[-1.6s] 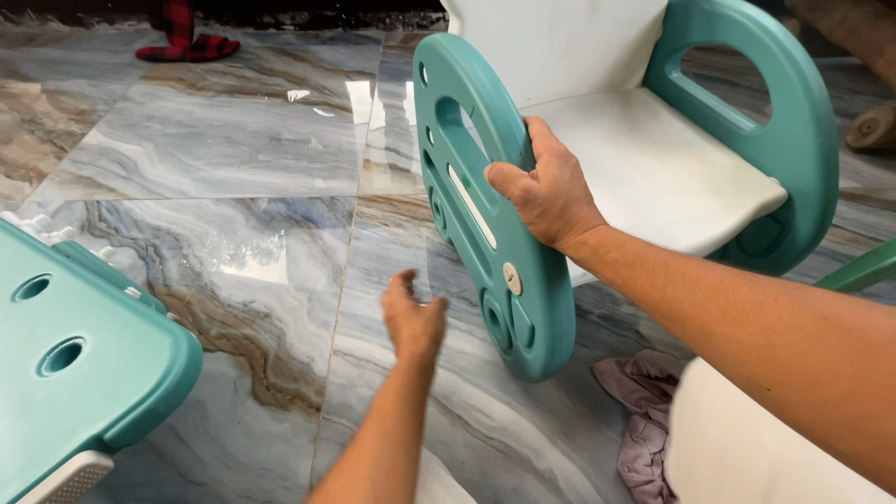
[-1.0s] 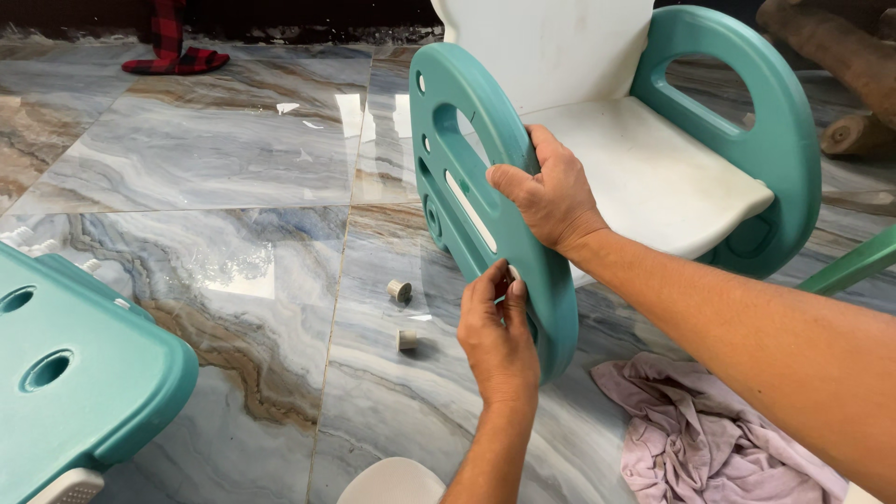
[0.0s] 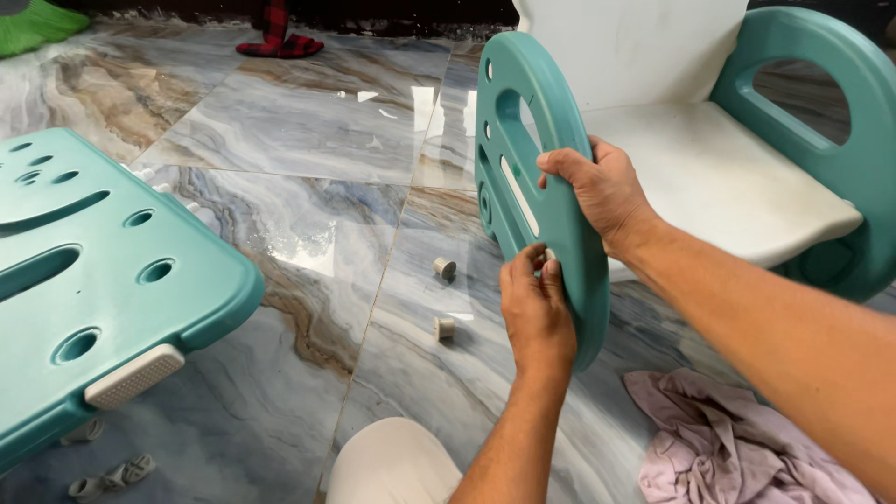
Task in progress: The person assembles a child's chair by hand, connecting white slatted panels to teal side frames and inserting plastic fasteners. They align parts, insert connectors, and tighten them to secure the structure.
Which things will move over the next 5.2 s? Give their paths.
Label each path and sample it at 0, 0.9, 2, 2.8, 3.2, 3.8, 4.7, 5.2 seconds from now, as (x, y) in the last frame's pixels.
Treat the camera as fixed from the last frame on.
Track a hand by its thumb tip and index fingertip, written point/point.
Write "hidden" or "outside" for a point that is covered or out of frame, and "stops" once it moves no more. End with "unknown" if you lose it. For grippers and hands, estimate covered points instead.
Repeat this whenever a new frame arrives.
grey plastic screw cap: (547, 256) hidden (547, 260) (554, 262) (556, 265) (561, 265) (501, 281) (455, 319)
left hand: (550, 255)/(545, 246) (530, 228)/(528, 264) (529, 239)/(526, 268) (523, 234)/(533, 280) (530, 228)/(530, 262) (520, 236)/(533, 288) (467, 255)/(478, 279) (446, 332)/(416, 316)
right hand: (547, 159)/(550, 161) (537, 156)/(539, 149) stops

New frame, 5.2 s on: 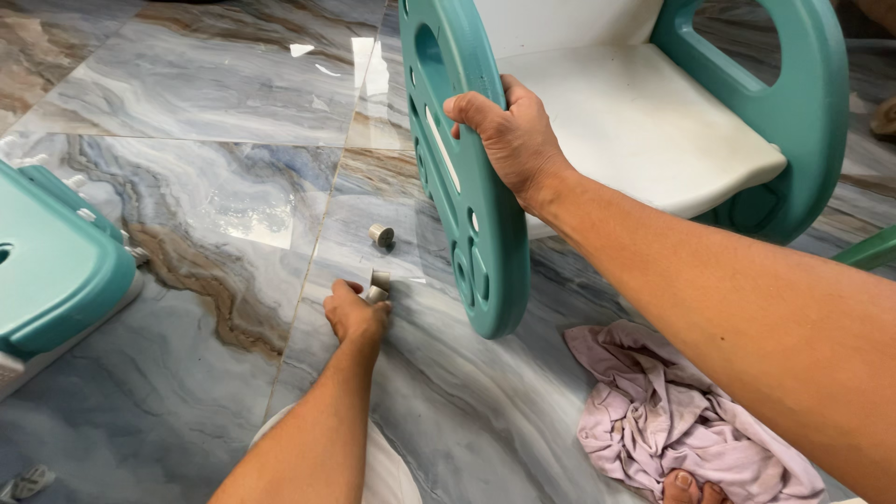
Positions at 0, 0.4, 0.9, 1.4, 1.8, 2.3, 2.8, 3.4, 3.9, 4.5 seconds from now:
teal oval side panel: (465, 157) (396, 177) (414, 151) hidden hidden hidden hidden (323, 132) (378, 109) (359, 163)
white chair seat with teal side frame: (637, 119) (617, 124) (628, 121) (622, 122) (614, 116) (610, 119) (604, 108) (608, 105) (597, 117) (601, 125)
grey plastic screw cap: (375, 295) (483, 234) stops
left hand: (389, 307)/(358, 291) (406, 266)/(370, 246) (531, 240)/(444, 186) (493, 232)/(421, 175) (477, 204)/(411, 173) (457, 211)/(358, 178) (295, 185)/(197, 165) (279, 172)/(274, 202) (346, 172)/(344, 173) (377, 178)/(347, 166)
right hand: (454, 109)/(458, 101) (445, 121)/(448, 110) (550, 180)/(608, 158) (583, 179)/(572, 191) (574, 192)/(569, 202) (572, 209)/(556, 215) (565, 175)/(556, 170) (580, 180)/(568, 178) (581, 194)/(574, 191) (582, 193)/(575, 189)

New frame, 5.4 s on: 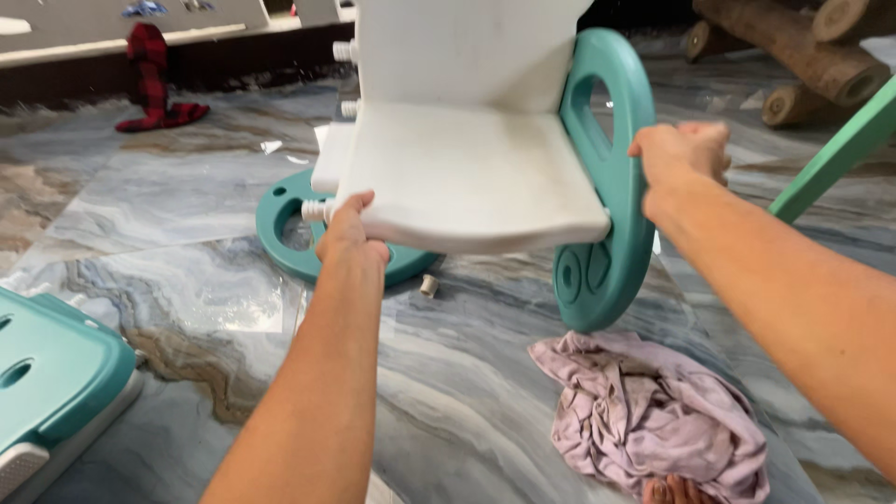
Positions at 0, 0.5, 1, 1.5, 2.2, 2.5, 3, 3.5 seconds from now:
white chair seat with teal side frame: (476, 154) (441, 153) (436, 174) (445, 202) (434, 207) (433, 205) (431, 198) (433, 197)
grey plastic screw cap: hidden hidden hidden (513, 216) (501, 238) (504, 235) (512, 227) (518, 218)
left hand: (368, 190)/(350, 200) (397, 201)/(377, 208) (445, 209)/(389, 232) (424, 208)/(402, 235) (421, 225)/(416, 247) (422, 221)/(422, 240) (431, 206)/(438, 213) (436, 202)/(437, 212)
right hand: (634, 146)/(649, 137) (560, 174)/(602, 159) (516, 170)/(549, 180) (511, 222)/(513, 228) (501, 254)/(507, 231) (500, 240)/(510, 230) (515, 249)/(526, 231) (515, 216)/(527, 224)

